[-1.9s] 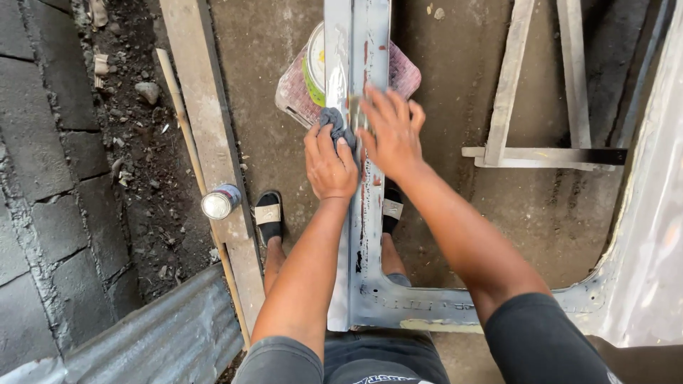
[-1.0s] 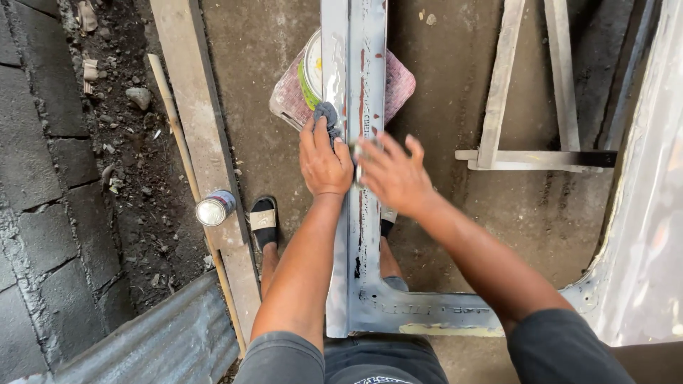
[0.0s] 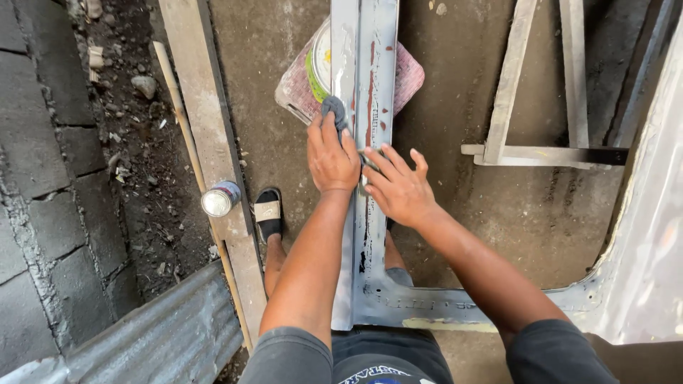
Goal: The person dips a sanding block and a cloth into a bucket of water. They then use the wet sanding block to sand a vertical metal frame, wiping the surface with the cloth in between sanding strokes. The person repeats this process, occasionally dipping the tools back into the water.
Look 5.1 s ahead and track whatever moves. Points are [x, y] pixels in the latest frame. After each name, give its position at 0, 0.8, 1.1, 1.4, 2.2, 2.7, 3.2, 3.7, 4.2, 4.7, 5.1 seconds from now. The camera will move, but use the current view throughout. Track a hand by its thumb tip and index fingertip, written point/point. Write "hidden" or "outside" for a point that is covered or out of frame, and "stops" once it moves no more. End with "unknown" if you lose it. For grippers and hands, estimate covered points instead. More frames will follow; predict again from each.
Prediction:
gray-green sanding block: [366, 175] [367, 79] [368, 185] [364, 78] [366, 122] [367, 75] [367, 126] [366, 180] [366, 149] [366, 95] [370, 83]
right hand: [370, 187]/[366, 170] [366, 107]/[364, 83] [374, 194]/[370, 176] [364, 111]/[362, 85] [368, 141]/[365, 115] [367, 104]/[364, 78] [371, 147]/[366, 121] [369, 194]/[366, 176] [369, 171]/[365, 149] [368, 116]/[364, 92] [370, 109]/[367, 83]

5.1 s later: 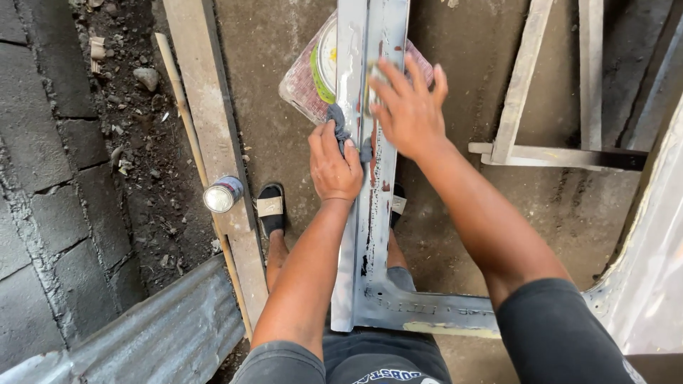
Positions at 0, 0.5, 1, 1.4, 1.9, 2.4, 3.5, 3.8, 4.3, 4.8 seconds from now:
gray-green sanding block: [374, 85] [374, 125] [369, 161] [368, 196] [368, 140] [375, 81] [373, 81] [373, 175] [372, 175] [371, 137]
right hand: [374, 113]/[371, 86] [377, 143]/[374, 119] [374, 180]/[370, 160] [370, 214]/[368, 194] [371, 163]/[368, 140] [373, 106]/[373, 80] [372, 105]/[371, 78] [378, 187]/[375, 166] [379, 189]/[375, 168] [374, 159]/[370, 135]

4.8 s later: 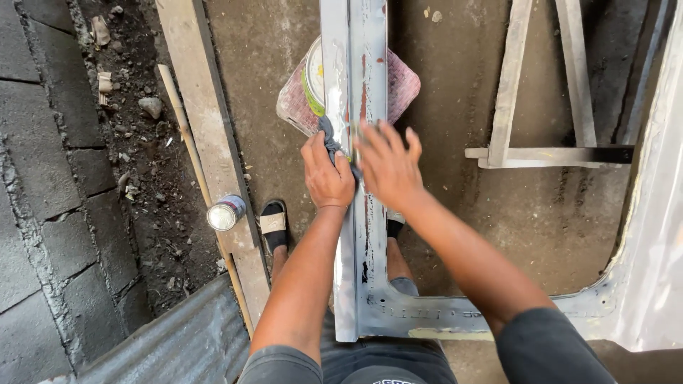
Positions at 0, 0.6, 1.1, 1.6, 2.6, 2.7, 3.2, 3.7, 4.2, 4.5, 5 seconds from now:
gray cloth with yellow patch: [328, 132] [337, 160] [347, 68] [350, 84] [372, 60] [370, 81] [373, 58] [371, 95] [374, 193] [364, 139] [339, 187]
gray-green sanding block: [359, 143] [371, 174] [372, 149] [376, 149] [379, 151] [396, 145] [414, 134] [406, 137] [405, 141] [401, 160] [395, 162]
left hand: [339, 153]/[320, 130] [347, 183]/[337, 163] [359, 103]/[356, 72] [361, 116]/[360, 87] [380, 95]/[375, 59] [378, 117]/[374, 85] [388, 94]/[378, 61] [387, 129]/[376, 96] [382, 220]/[380, 196] [373, 164]/[369, 137] [347, 210]/[338, 187]
right hand: [363, 164]/[358, 141] [372, 196]/[368, 174] [369, 166]/[374, 138] [370, 167]/[375, 138] [375, 164]/[385, 137] [392, 157]/[400, 129] [412, 133]/[416, 114] [405, 137]/[407, 118] [404, 143]/[410, 121] [398, 161]/[405, 137] [391, 163]/[400, 138]

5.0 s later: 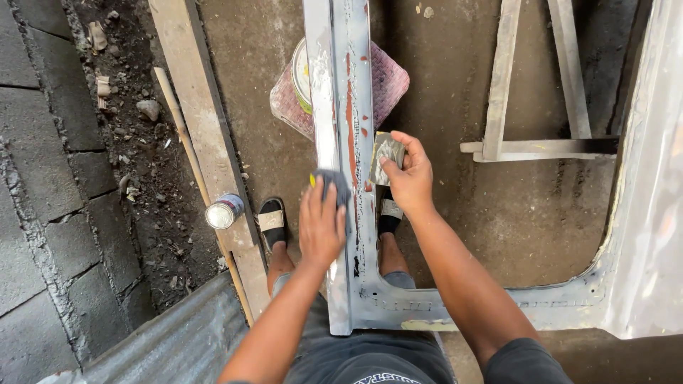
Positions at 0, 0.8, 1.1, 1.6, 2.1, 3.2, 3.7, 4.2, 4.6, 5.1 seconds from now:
gray cloth with yellow patch: [332, 185] [323, 130] stops
gray-green sanding block: [386, 159] [353, 139] [357, 160] [352, 133] [351, 123] [355, 125] [353, 115] [360, 113] [374, 102] [371, 108]
left hand: [341, 207]/[331, 185] [331, 143]/[312, 128] stops
right hand: [383, 160]/[391, 135] [348, 152]/[354, 120] [357, 173]/[357, 152] [352, 149]/[352, 127] [351, 140]/[349, 120] [355, 147]/[353, 122] [351, 136]/[351, 110] [359, 133]/[361, 108] [368, 126]/[372, 100] [366, 135]/[367, 108]

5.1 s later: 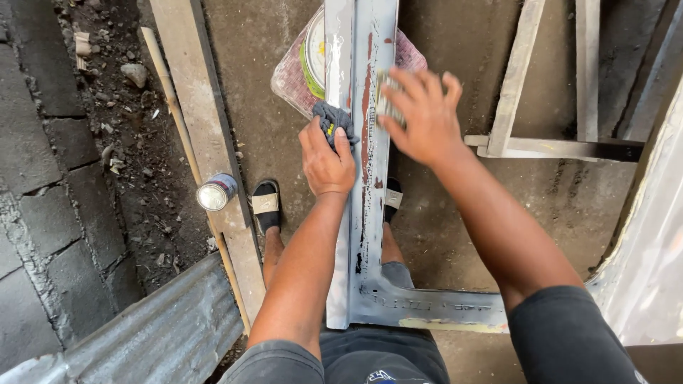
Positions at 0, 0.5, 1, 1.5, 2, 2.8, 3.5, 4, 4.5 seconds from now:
gray-green sanding block: [387, 97] [386, 118] [383, 137] [382, 165] [375, 172] [367, 92] [366, 73] [365, 96] [366, 183]
right hand: [379, 127]/[382, 97] [379, 138]/[384, 110] [379, 161]/[380, 133] [382, 181]/[381, 154] [375, 189]/[374, 161] [362, 116]/[365, 85] [362, 99]/[363, 66] [364, 117]/[365, 87] [366, 202]/[362, 177]

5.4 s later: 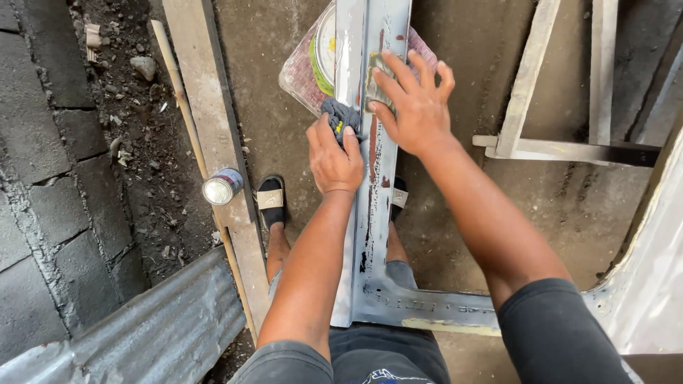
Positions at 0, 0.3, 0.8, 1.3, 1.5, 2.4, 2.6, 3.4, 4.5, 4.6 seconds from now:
gray cloth with yellow patch: [340, 117] [343, 118] [342, 118] [340, 126] [343, 203] [343, 231] [341, 223] [343, 211] stops
gray-green sanding block: [380, 81] [381, 200] [381, 203] [394, 122] [388, 172] [375, 273] [380, 239] [382, 197] [369, 180] [369, 197]
left hand: [349, 129]/[325, 111] [350, 130]/[326, 113] [349, 130]/[326, 112] [353, 143]/[331, 120] [353, 218]/[336, 197] [350, 242]/[328, 224] [347, 231]/[326, 214] [347, 221]/[326, 206] stops
right hand: [372, 107]/[377, 77] [379, 212]/[381, 187] [381, 223]/[380, 200] [385, 146]/[392, 118] [382, 193]/[386, 166] [372, 288]/[377, 267] [377, 254]/[380, 232] [380, 216]/[384, 191] [364, 200]/[369, 177] [366, 216]/[368, 193]

